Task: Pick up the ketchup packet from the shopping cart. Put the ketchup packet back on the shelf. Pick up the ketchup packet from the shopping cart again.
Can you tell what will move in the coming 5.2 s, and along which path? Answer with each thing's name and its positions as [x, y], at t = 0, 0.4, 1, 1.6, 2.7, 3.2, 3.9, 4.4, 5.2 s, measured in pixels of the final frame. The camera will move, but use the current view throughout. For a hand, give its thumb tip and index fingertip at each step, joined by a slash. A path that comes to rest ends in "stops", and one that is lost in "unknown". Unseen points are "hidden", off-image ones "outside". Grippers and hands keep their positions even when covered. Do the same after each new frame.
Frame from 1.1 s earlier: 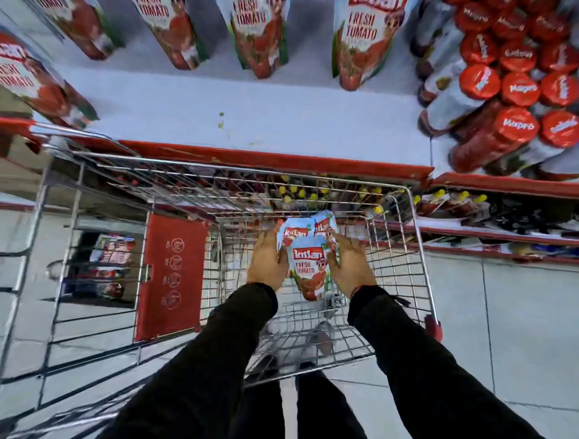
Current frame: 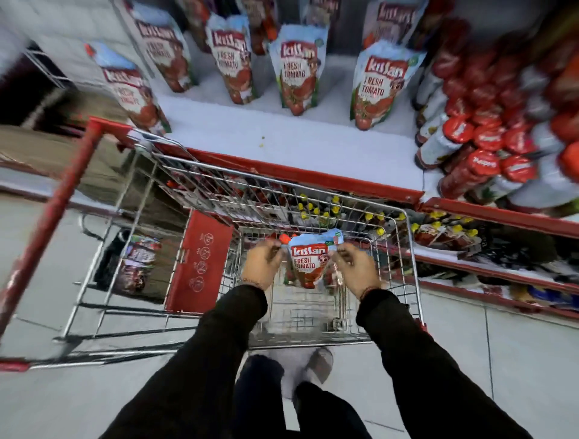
Kissan ketchup pouch: [309, 259] [276, 207] [218, 119] [208, 129] stops
Kissan ketchup pouch: [302, 257] [302, 257] [302, 257] [302, 257] [308, 254] [303, 263] [303, 254] [296, 188] [292, 129]
left hand: [283, 249]/[282, 253] [237, 189]/[239, 188] [165, 84]/[167, 83] [175, 113]/[172, 101] [309, 249]/[303, 245] [289, 253]/[291, 260] [284, 242]/[289, 243] [262, 170]/[265, 167] [258, 105]/[261, 99]
right hand: [331, 255]/[331, 254] [296, 196]/[294, 196] [226, 99]/[228, 104] [239, 123]/[247, 115] [341, 247]/[342, 244] [318, 252]/[320, 257] [321, 247]/[321, 254] [320, 179]/[321, 179] [317, 118]/[317, 118]

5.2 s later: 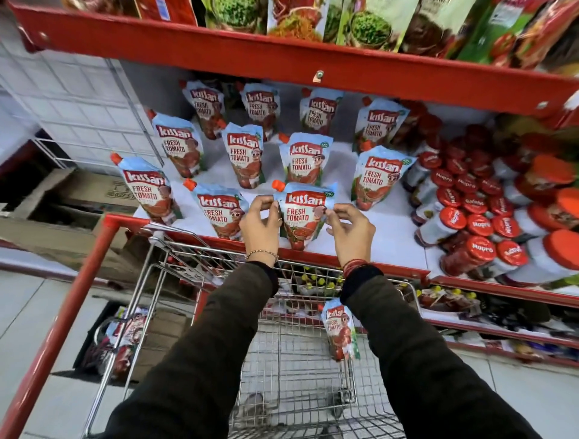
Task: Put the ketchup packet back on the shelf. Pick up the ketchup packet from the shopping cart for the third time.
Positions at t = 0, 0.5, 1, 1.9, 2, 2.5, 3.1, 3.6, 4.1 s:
Kissan ketchup pouch: [302, 215] [299, 222] [290, 222] stops
Kissan ketchup pouch: [339, 329] [339, 329] [339, 329] [341, 328] [340, 328] [343, 329] [353, 317] [389, 272] [383, 233]
left hand: [276, 202]/[279, 199] [274, 213]/[274, 210] [278, 237]/[273, 228] [328, 330]/[332, 331] [325, 329]/[325, 329] [327, 329]/[328, 331] [332, 313]/[329, 311] [361, 268]/[359, 263] [358, 225]/[355, 225]
right hand: [330, 212]/[330, 212] [325, 223]/[326, 223] [333, 245]/[334, 242] [351, 322]/[351, 323] [351, 322]/[351, 323] [357, 323]/[355, 321] [374, 312]/[374, 312] [417, 274]/[418, 274] [410, 238]/[407, 235]

